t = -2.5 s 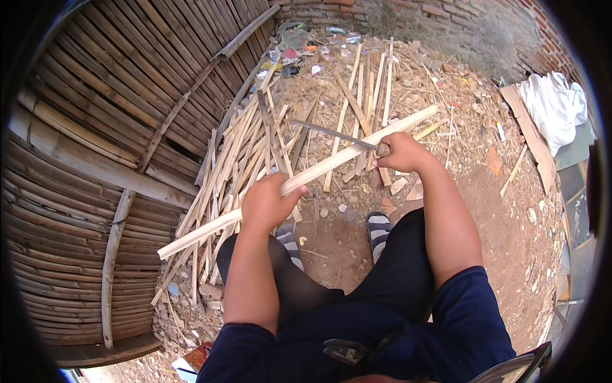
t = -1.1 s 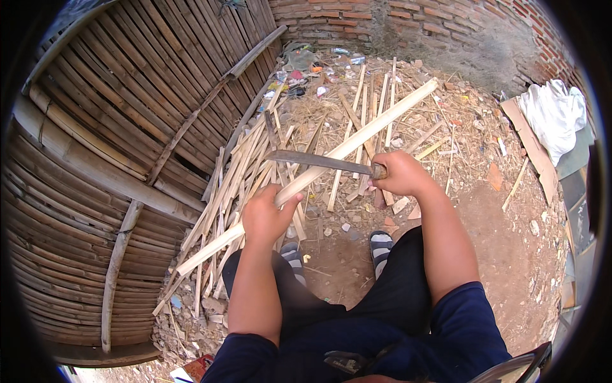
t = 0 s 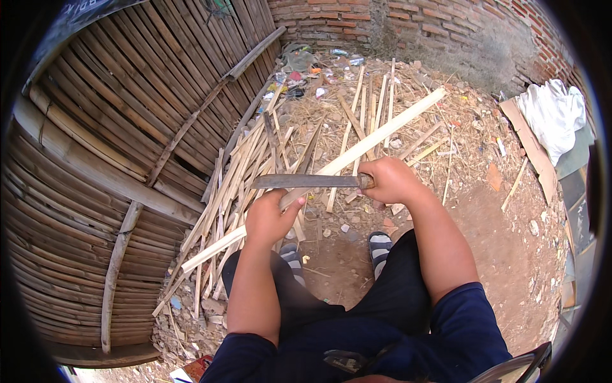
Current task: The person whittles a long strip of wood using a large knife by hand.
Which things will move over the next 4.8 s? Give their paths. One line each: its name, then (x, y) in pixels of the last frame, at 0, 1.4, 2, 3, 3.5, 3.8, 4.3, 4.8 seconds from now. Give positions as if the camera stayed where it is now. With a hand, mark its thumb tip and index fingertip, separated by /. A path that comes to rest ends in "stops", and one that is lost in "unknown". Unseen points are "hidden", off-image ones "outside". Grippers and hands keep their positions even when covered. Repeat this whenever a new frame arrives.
long pale wood strip: (316, 178) (311, 176) (309, 178) (309, 182) (305, 188) (308, 186) (304, 189) (304, 190)
large knife with wooden handle: (314, 181) (321, 163) (314, 174) (338, 140) (329, 156) (333, 152) (332, 154) (331, 157)
right hand: (365, 192)/(366, 178) (366, 182)/(367, 168) (363, 192)/(366, 179) (375, 173)/(381, 160) (368, 181)/(374, 168) (371, 180)/(377, 168) (370, 182)/(374, 168) (369, 184)/(371, 167)

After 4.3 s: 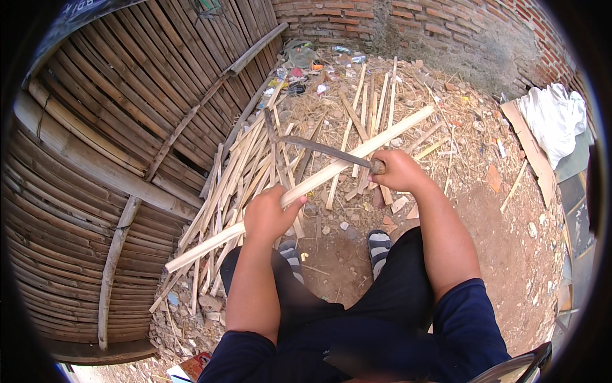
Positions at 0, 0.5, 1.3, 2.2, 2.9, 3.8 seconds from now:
large knife with wooden handle: (333, 151) (331, 154) (332, 157) (334, 158) (342, 140) (329, 155)

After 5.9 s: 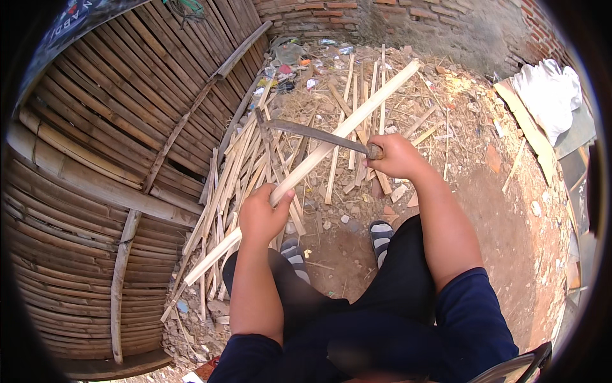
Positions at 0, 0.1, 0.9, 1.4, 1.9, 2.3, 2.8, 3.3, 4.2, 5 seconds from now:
long pale wood strip: (302, 169) (303, 172) (299, 179) (299, 178) (300, 178) (299, 181) stops
large knife with wooden handle: (325, 136) (337, 128) (315, 160) (334, 135) (327, 141) (322, 152) (325, 150) (332, 137) (320, 155) (315, 160)
right hand: (366, 167)/(371, 153) (373, 161)/(378, 148) (363, 180)/(364, 165) (371, 166)/(377, 153) (368, 170)/(373, 156) (365, 174)/(370, 160) (366, 175)/(373, 162) (370, 167)/(379, 154) (365, 177)/(369, 163) (362, 179)/(366, 165)

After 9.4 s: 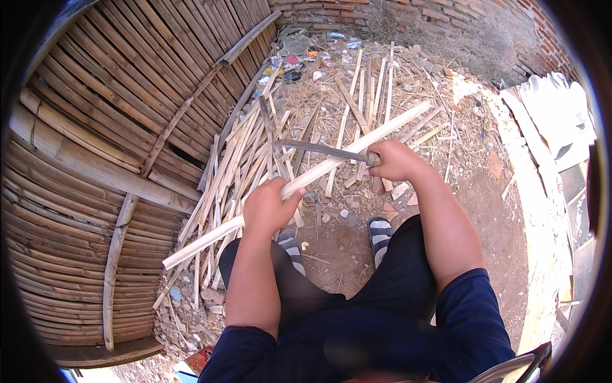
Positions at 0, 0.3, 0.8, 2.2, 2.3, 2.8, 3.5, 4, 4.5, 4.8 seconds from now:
long pale wood strip: (300, 181) (301, 181) (301, 171) (311, 168) (307, 169) (308, 166) (301, 159) (305, 158) (307, 165) (302, 166)
large knife with wooden handle: (327, 149) (326, 150) (346, 127) (324, 141) (352, 111) (326, 135) (356, 108) (320, 142) (309, 167) (360, 105)
left hand: (304, 192)/(284, 194) (303, 192)/(284, 193) (299, 186)/(280, 187) (300, 186)/(282, 194) (299, 185)/(280, 193) (298, 185)/(280, 191) (294, 180)/(276, 183) (293, 181)/(277, 183) (299, 189)/(279, 184) (295, 187)/(279, 186)
right hand: (368, 174)/(373, 159) (368, 175)/(372, 160) (380, 161)/(387, 148) (371, 167)/(377, 156) (382, 149)/(389, 141) (370, 164)/(375, 152) (379, 149)/(386, 139) (366, 168)/(373, 155) (360, 178)/(366, 166) (383, 145)/(390, 137)

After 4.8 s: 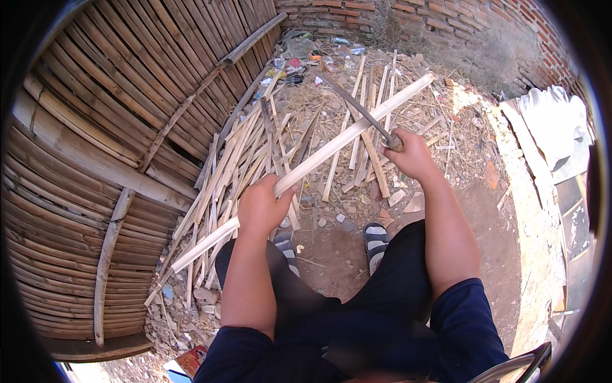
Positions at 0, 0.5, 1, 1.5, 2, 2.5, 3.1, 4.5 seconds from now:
large knife with wooden handle: (362, 111) (358, 111) (317, 155) (315, 161) (336, 137) (363, 112) (373, 108) (364, 114)
right hand: (382, 152)/(390, 144) (379, 153)/(386, 145) (365, 176)/(370, 164) (364, 181)/(370, 169) (373, 170)/(379, 159) (383, 154)/(392, 147) (387, 149)/(395, 142) (383, 155)/(391, 147)

